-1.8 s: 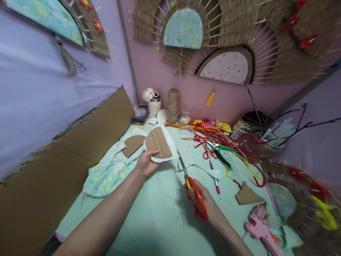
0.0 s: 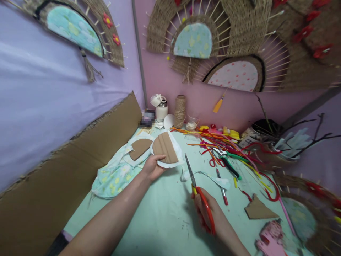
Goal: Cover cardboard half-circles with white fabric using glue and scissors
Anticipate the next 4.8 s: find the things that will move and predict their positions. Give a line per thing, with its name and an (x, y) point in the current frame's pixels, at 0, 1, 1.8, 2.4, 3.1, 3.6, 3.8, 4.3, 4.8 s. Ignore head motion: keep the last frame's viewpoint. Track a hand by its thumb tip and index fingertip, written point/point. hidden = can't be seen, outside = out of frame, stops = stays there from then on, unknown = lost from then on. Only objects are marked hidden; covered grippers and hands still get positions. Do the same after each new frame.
red and yellow scissors: (195, 188) (200, 184) stops
cardboard half-circle on white fabric: (166, 149) (170, 152) (171, 155) (171, 154) stops
left hand: (166, 156)/(165, 144) (169, 160)/(170, 147) (171, 162)/(172, 149) (170, 162)/(171, 148) (169, 160)/(170, 148) stops
right hand: (193, 189)/(194, 202) (198, 185)/(194, 192) stops

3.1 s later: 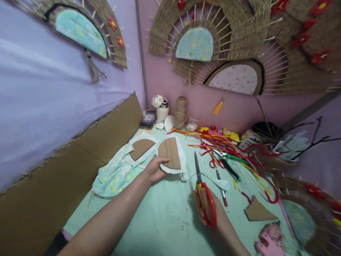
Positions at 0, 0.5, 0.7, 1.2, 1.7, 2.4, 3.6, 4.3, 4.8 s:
red and yellow scissors: (200, 185) (200, 185) (200, 184) (200, 185) (199, 185) (199, 185) (194, 192) stops
right hand: (199, 186)/(194, 191) (199, 186)/(194, 191) (198, 186)/(194, 191) (199, 186)/(194, 192) (198, 186)/(193, 191) (201, 187)/(193, 191) (195, 198)/(191, 205) (194, 195)/(193, 207) (193, 194)/(194, 207)

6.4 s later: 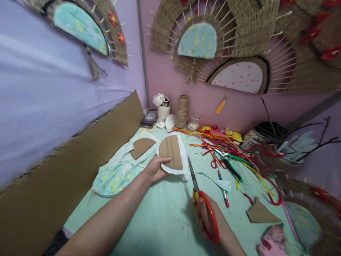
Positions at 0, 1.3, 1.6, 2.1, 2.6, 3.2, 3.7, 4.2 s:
red and yellow scissors: (197, 192) (200, 190) (198, 190) (199, 188) (198, 186) (204, 182) (205, 182) (203, 184)
cardboard half-circle on white fabric: (172, 152) (172, 152) (171, 152) (171, 152) (170, 151) (173, 169) stops
left hand: (171, 160)/(173, 148) (170, 159)/(172, 147) (169, 157)/(172, 149) (169, 156)/(172, 150) (167, 155)/(170, 147) (166, 149)/(164, 142) unknown
right hand: (197, 193)/(194, 204) (208, 196)/(191, 198) (204, 197)/(189, 196) (198, 193)/(191, 195) (196, 195)/(190, 192) (201, 189)/(195, 189) stops

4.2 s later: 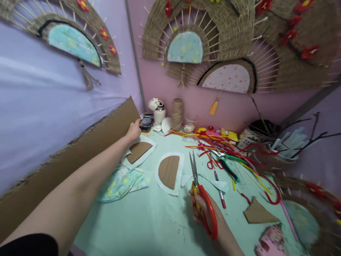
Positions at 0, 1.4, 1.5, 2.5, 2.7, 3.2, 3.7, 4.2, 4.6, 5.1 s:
cardboard half-circle on white fabric: (169, 171) (169, 171) (169, 171) (169, 171) (169, 171) (172, 171) (172, 171) (173, 173) (171, 163) (168, 159)
left hand: (139, 129)/(141, 118) (151, 126)/(141, 122) (151, 126)/(141, 122) (157, 132)/(143, 128) (157, 131)/(144, 125) (172, 176)/(171, 159) (168, 166)/(160, 152) (170, 168)/(174, 162) (166, 164)/(171, 158) (165, 162)/(169, 156)

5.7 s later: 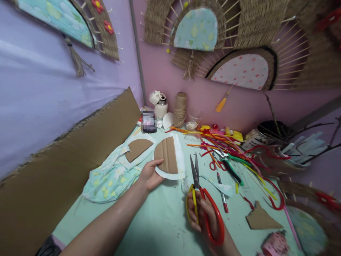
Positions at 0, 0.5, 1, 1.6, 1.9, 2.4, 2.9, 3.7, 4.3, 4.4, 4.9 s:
red and yellow scissors: (197, 187) (193, 195) (191, 196) (192, 196) stops
cardboard half-circle on white fabric: (168, 156) (163, 150) (167, 153) stops
left hand: (164, 161)/(168, 152) (161, 158)/(162, 147) (164, 161)/(166, 149) stops
right hand: (198, 196)/(190, 196) (194, 205)/(185, 203) (190, 204)/(188, 210) (190, 201)/(191, 213) (191, 200)/(190, 211) (194, 203)/(185, 204) (193, 201)/(185, 206) (197, 205)/(185, 204) (198, 202)/(187, 204) stops

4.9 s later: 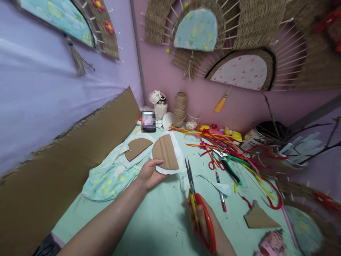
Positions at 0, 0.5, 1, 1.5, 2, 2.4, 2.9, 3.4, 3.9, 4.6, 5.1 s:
red and yellow scissors: (193, 193) (194, 193) (193, 194) (194, 195) (193, 195) (194, 196) (194, 196) (196, 195) (200, 191) stops
cardboard half-circle on white fabric: (167, 152) (166, 152) (168, 154) (168, 155) (168, 155) (171, 158) (171, 157) (173, 160) (185, 166) stops
left hand: (164, 162)/(165, 149) (164, 162)/(165, 149) (166, 164)/(168, 150) (166, 164)/(169, 149) (166, 165)/(170, 150) (168, 168)/(173, 151) (168, 167)/(173, 151) (170, 166)/(176, 156) (156, 144)/(158, 141) (159, 139)/(156, 134) (154, 131)/(145, 125)
right hand: (196, 199)/(186, 204) (195, 202)/(188, 205) (191, 200)/(190, 209) (188, 198)/(190, 210) (193, 200)/(187, 207) (194, 201)/(187, 208) (194, 199)/(188, 207) (195, 196)/(191, 207) (201, 188)/(193, 201) stops

